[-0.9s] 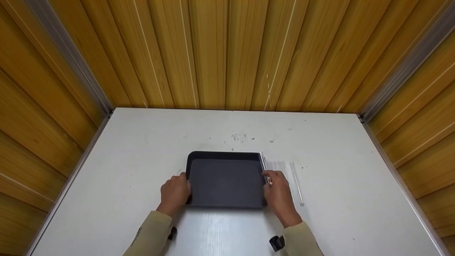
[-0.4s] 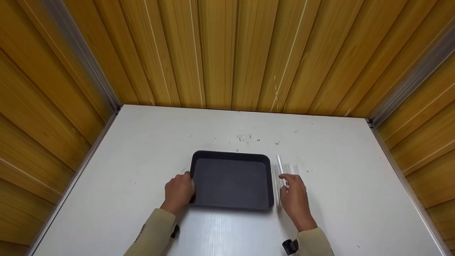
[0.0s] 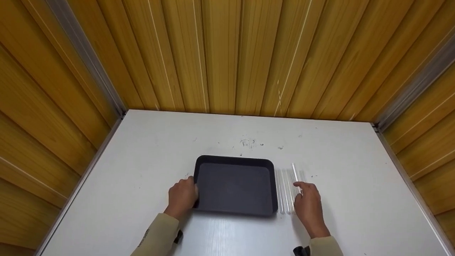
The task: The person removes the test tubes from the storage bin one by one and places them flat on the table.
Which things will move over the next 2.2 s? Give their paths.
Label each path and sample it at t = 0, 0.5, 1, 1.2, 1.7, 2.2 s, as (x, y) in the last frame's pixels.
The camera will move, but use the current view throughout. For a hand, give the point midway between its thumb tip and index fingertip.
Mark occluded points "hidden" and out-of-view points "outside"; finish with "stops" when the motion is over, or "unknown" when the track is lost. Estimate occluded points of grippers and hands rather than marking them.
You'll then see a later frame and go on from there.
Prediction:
clear glass test tube: (297, 181) (297, 188) (298, 190) stops
right hand: (301, 191) (306, 195) (306, 196) (305, 195) (306, 200) (307, 200)

